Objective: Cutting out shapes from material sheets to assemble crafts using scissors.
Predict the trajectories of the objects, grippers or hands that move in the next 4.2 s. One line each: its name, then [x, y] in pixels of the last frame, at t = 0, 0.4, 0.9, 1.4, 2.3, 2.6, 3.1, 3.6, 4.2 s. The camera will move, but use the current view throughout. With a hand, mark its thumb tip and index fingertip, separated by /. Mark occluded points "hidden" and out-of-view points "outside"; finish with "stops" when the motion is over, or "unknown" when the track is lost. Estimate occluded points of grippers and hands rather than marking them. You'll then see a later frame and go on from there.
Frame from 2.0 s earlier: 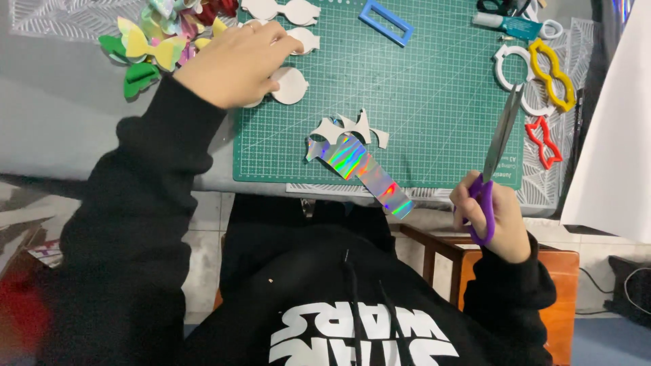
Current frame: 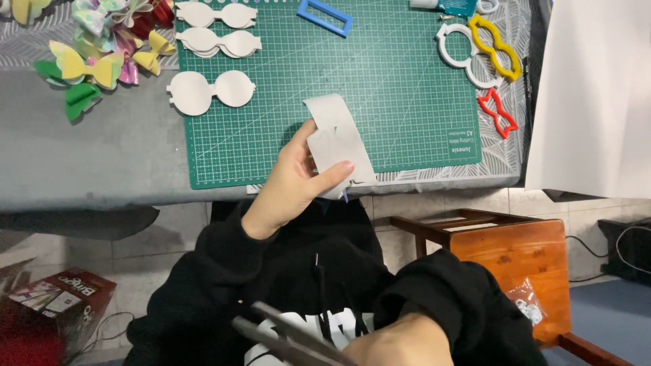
purple-handled scissors: hidden [427, 155] [447, 153] [372, 209] [372, 207] [373, 208] [374, 206] [374, 206] [375, 196]
holographic sheet with white backing: [339, 150] [327, 144] [314, 149] [324, 157] [328, 170] [328, 170] [329, 171] [328, 169] [337, 192]
left hand: [351, 169]/[344, 119] [346, 162]/[324, 106] [348, 158]/[342, 149] [352, 159]/[348, 153] [360, 174]/[354, 167] [360, 175]/[355, 167] [362, 178]/[358, 170] [358, 176]/[354, 168] [358, 178]/[357, 181]

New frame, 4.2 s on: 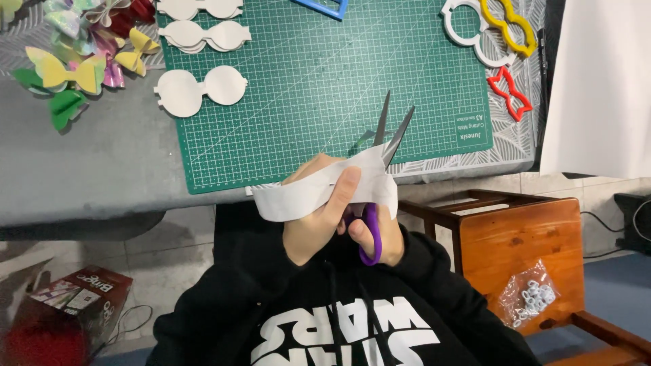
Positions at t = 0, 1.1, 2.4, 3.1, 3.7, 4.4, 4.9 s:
purple-handled scissors: [374, 188] [401, 167] [388, 157] [352, 205] [353, 204] [358, 210] [361, 208]
holographic sheet with white backing: [334, 186] [301, 174] [324, 152] [321, 147] [322, 144] [321, 146] [325, 149]
left hand: [354, 171]/[354, 174] [303, 163]/[306, 163] [334, 182]/[321, 129] [336, 170]/[308, 104] [338, 168]/[308, 106] [337, 174]/[314, 102] [339, 179]/[320, 105]
right hand: [357, 231]/[336, 203] [376, 189]/[369, 178] [351, 180]/[353, 178] [338, 252]/[341, 225] [339, 249]/[344, 225] [343, 253]/[358, 234] [347, 255]/[361, 233]

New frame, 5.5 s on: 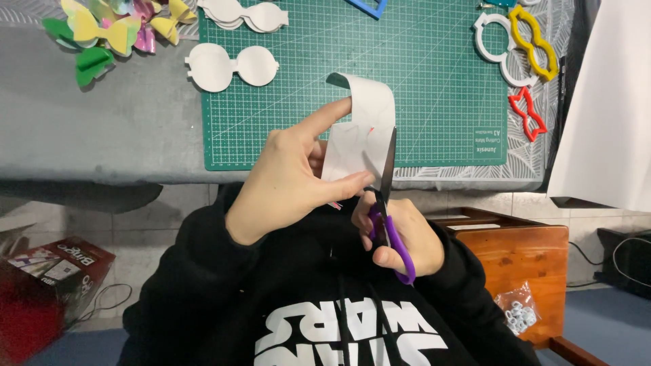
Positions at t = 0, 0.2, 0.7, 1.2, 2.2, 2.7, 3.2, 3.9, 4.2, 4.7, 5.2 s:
holographic sheet with white backing: [359, 144] [360, 145] [360, 147] [366, 151] [366, 153] [368, 157] [370, 160] [367, 159] [367, 156] [374, 163] [375, 164]
left hand: [367, 178]/[358, 98] [367, 181]/[360, 97] [364, 185]/[360, 103] [366, 184]/[369, 103] [366, 187]/[371, 106] [367, 171]/[359, 103] [371, 176]/[362, 100] [368, 175]/[358, 101] [373, 168]/[361, 101] [378, 170]/[361, 111] [376, 170]/[359, 109]
right hand: [379, 258]/[375, 231] [379, 258]/[380, 234] [382, 264]/[389, 242] [389, 265]/[385, 235] [382, 266]/[397, 243] [367, 256]/[375, 238] [368, 253]/[367, 231] [361, 250]/[375, 234] [361, 250]/[373, 236] [375, 253]/[352, 218] [376, 251]/[354, 230]

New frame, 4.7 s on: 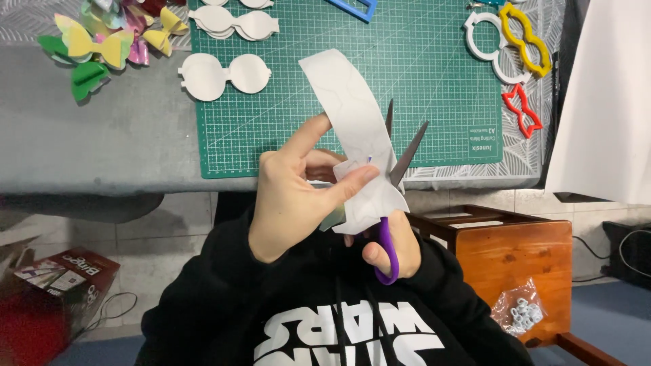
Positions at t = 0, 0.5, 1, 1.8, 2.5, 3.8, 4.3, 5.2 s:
holographic sheet with white backing: [366, 165] [367, 165] [365, 168] [363, 170] [359, 171] [351, 164] [340, 167] [339, 171]
left hand: [370, 171]/[351, 114] [369, 172]/[349, 112] [368, 175]/[349, 109] [368, 181]/[355, 109] [361, 182]/[351, 99] [351, 173]/[346, 179] [341, 182]/[325, 186] [337, 190]/[344, 156]
right hand: [370, 254]/[348, 219] [372, 252]/[352, 231] [379, 254]/[349, 218] [383, 256]/[361, 237] [382, 254]/[383, 238] [390, 248]/[391, 225] [410, 261]/[415, 225] [409, 258]/[426, 228]

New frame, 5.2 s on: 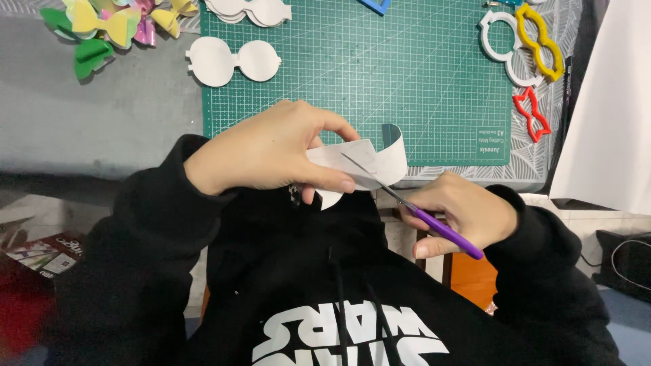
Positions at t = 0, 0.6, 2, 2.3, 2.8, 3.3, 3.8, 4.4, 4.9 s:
purple-handled scissors: [405, 204] [407, 206] [375, 209] [376, 208] [415, 233] [400, 223] [394, 211] [398, 212] [412, 233]
holographic sheet with white backing: [351, 167] [351, 166] [356, 157] [354, 156] [333, 152] [334, 157] [354, 179] [346, 166] [344, 166]
left hand: [349, 187]/[355, 152] [352, 191]/[361, 156] [371, 164]/[366, 113] [362, 154]/[353, 105] [335, 148]/[335, 131] [337, 156]/[342, 131] [358, 179]/[374, 136] [352, 170]/[352, 109] [350, 166]/[349, 110]
right hand: [416, 258]/[434, 228] [417, 260]/[437, 231] [364, 260]/[367, 233] [365, 252]/[368, 231] [392, 272]/[412, 252] [394, 265]/[408, 246] [412, 264]/[399, 250] [417, 261]/[400, 246] [444, 274]/[418, 267]

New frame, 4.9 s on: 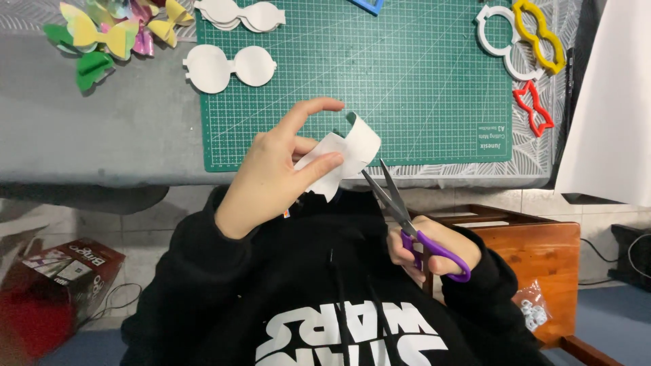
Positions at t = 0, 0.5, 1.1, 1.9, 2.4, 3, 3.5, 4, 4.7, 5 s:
purple-handled scissors: [408, 227] [393, 208] [382, 206] [382, 209] [380, 205] [366, 191] [383, 143] [433, 148] [365, 216] [363, 197]
holographic sheet with white backing: [336, 161] [351, 174] [353, 181] [354, 182] [353, 180] [339, 173] [340, 174] [367, 142] [353, 108] [366, 126]
left hand: [341, 161]/[338, 105] [355, 177]/[356, 120] [362, 183]/[359, 119] [360, 184]/[356, 111] [357, 181]/[353, 112] [346, 173]/[344, 108] [348, 184]/[361, 99] [352, 156]/[346, 148] [341, 139]/[340, 135] [350, 155]/[347, 150]
right hand: [439, 265]/[416, 260] [431, 249]/[396, 248] [398, 259]/[379, 241] [383, 255]/[382, 245] [377, 250]/[385, 242] [361, 226]/[368, 225] [356, 166]/[364, 158] [390, 166]/[394, 165] [359, 262]/[360, 241] [351, 240]/[355, 223]

